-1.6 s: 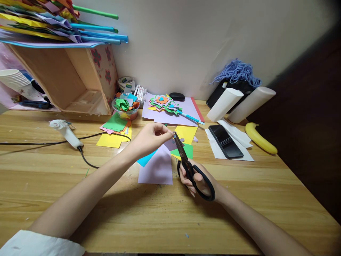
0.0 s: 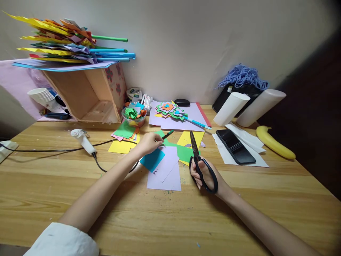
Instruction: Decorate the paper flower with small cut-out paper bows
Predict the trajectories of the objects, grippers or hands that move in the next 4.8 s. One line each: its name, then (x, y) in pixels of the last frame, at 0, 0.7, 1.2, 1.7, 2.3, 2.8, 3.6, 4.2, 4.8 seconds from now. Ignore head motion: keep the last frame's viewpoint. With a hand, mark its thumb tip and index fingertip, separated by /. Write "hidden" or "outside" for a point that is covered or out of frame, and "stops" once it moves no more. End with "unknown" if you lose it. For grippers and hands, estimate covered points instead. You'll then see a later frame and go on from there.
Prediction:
black scissors: (198, 161) (200, 158) (220, 148) (211, 156) (205, 157) (221, 154) (200, 161) (192, 168) (194, 168)
small lilac paper with blue bows: (170, 154) (174, 157) (197, 157) (189, 153) (183, 167) (189, 147) (176, 135) stops
left hand: (163, 143)/(164, 144) (167, 159)/(168, 160) (188, 153)/(196, 158) (192, 153)/(185, 155) (186, 166)/(180, 159) (193, 156)/(189, 164) (182, 142)/(176, 147) (185, 150)/(181, 154) (186, 149)/(181, 153)
right hand: (199, 161)/(193, 169) (200, 156)/(195, 165) (199, 151)/(206, 154) (197, 158)/(199, 161) (188, 165)/(193, 162) (204, 151)/(209, 151) (213, 161)/(190, 168) (209, 170)/(184, 177) (208, 177)/(188, 178)

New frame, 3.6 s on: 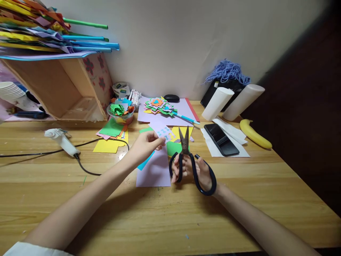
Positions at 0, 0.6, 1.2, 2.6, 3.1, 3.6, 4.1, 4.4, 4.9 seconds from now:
black scissors: (186, 156) (179, 163) (181, 163) (179, 168) (180, 167) (181, 163) (182, 163) (181, 163) (180, 167)
small lilac paper with blue bows: (162, 132) (163, 135) (163, 133) (169, 137) (171, 136) (165, 131) (162, 131) (166, 130) (172, 133)
left hand: (169, 139)/(163, 144) (173, 146)/(169, 150) (173, 145)/(169, 150) (168, 139)/(164, 145) (169, 138)/(164, 144) (171, 141)/(166, 145) (171, 141)/(167, 145) (171, 139)/(165, 144) (168, 134)/(164, 139)
right hand: (199, 156)/(177, 164) (195, 164)/(172, 173) (194, 172)/(176, 174) (187, 180)/(177, 176) (192, 180)/(177, 177) (197, 177)/(178, 174) (193, 175)/(178, 172) (189, 175)/(178, 173) (189, 181)/(177, 177)

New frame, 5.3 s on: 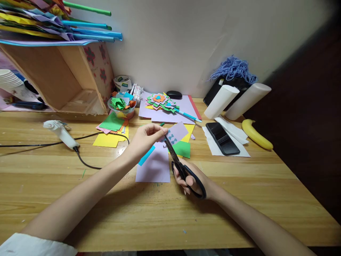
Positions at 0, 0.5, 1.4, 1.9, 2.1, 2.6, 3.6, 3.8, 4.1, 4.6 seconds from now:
small lilac paper with blue bows: (176, 134) (173, 129) (177, 136) (182, 135) (179, 142) (178, 144) (161, 149) (165, 140) (163, 140) (165, 146)
left hand: (171, 131)/(166, 135) (171, 129)/(166, 134) (170, 130)/(166, 135) (170, 131)/(165, 136) (168, 129)/(165, 134) (168, 131)/(166, 136) (168, 129)/(163, 136) (170, 132)/(166, 139) (167, 135)/(166, 138) (166, 139)/(165, 143)
right hand: (191, 179)/(176, 174) (191, 176)/(178, 172) (188, 179)/(177, 175) (189, 174)/(180, 171) (193, 175)/(179, 173) (193, 176)/(178, 174) (187, 177)/(179, 174) (187, 173)/(180, 172) (194, 174)/(177, 174) (196, 175)/(175, 175)

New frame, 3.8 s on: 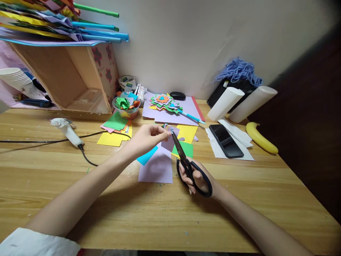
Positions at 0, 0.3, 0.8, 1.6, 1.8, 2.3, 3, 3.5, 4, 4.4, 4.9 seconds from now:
small lilac paper with blue bows: (169, 140) (167, 140) (169, 147) (170, 147) (170, 147) (169, 147) (176, 138) (177, 137) (179, 141) (176, 145) (178, 139)
left hand: (174, 133)/(170, 139) (172, 136)/(171, 139) (171, 140)/(169, 143) (172, 141)/(170, 144) (172, 141)/(169, 144) (173, 136)/(167, 139) (169, 131)/(167, 135) (174, 130)/(170, 134) (175, 131)/(170, 135) (171, 132)/(170, 137) (176, 135)/(170, 142)
right hand: (192, 174)/(183, 172) (198, 175)/(180, 175) (200, 177)/(179, 176) (196, 178)/(179, 174) (195, 178)/(180, 175) (192, 180)/(180, 175) (197, 178)/(181, 175) (200, 177)/(181, 176) (196, 177)/(182, 175) (193, 180)/(182, 177) (194, 176)/(183, 173)

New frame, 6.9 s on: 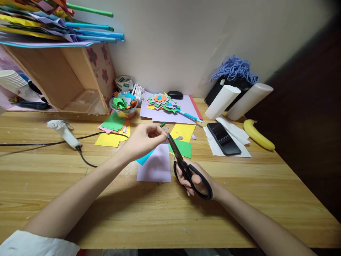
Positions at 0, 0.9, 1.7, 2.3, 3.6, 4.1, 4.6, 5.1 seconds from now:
black scissors: (183, 166) (182, 166) (188, 155) (192, 147) (190, 141) stops
layered paper flower with blue stem: (163, 102) (163, 102) (163, 102) (163, 102) (158, 100) (12, 70) outside outside
white hot glue gun: (66, 133) (66, 133) (66, 133) (66, 133) (66, 133) (66, 133) (66, 133) (47, 131)
tiny cut-out paper bow: (167, 135) (166, 134) (151, 137) hidden hidden hidden hidden hidden
left hand: (170, 136)/(166, 141) (169, 135)/(166, 140) (152, 135)/(155, 136) (166, 148)/(163, 139) (138, 145)/(142, 149) (113, 150)/(127, 145) outside outside/(3, 202)
right hand: (194, 179)/(181, 175) (188, 180)/(180, 173) (194, 161)/(184, 164) (193, 147)/(188, 156) (182, 116)/(184, 118) (109, 157)/(116, 157) (60, 149)/(72, 141) (27, 149)/(54, 155)

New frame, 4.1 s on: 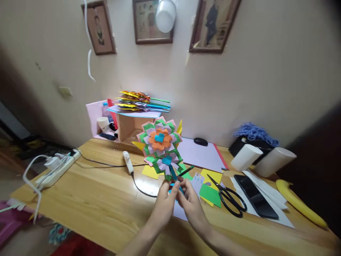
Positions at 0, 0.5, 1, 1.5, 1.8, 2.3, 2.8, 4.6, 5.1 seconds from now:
layered paper flower with blue stem: (161, 146) (55, 171) (90, 162) (104, 158) (104, 157) (106, 157) (106, 156) (142, 145) hidden
white hot glue gun: (128, 161) (128, 161) (135, 160) (134, 165) (135, 164) (133, 168) (135, 168) (123, 163) (123, 163)
left hand: (178, 183)/(180, 181) (80, 192)/(86, 198) (95, 195)/(102, 199) (102, 192)/(110, 196) (102, 191)/(110, 195) (104, 191)/(111, 194) (105, 190)/(112, 193) (144, 181)/(147, 185) unknown
right hand: (175, 186)/(175, 187) (129, 171)/(133, 166) (128, 169)/(134, 175) (127, 175)/(132, 182) (127, 174)/(134, 182) (127, 178)/(134, 184) (127, 179)/(137, 186) (166, 179)/(168, 181) (190, 179)/(188, 182)

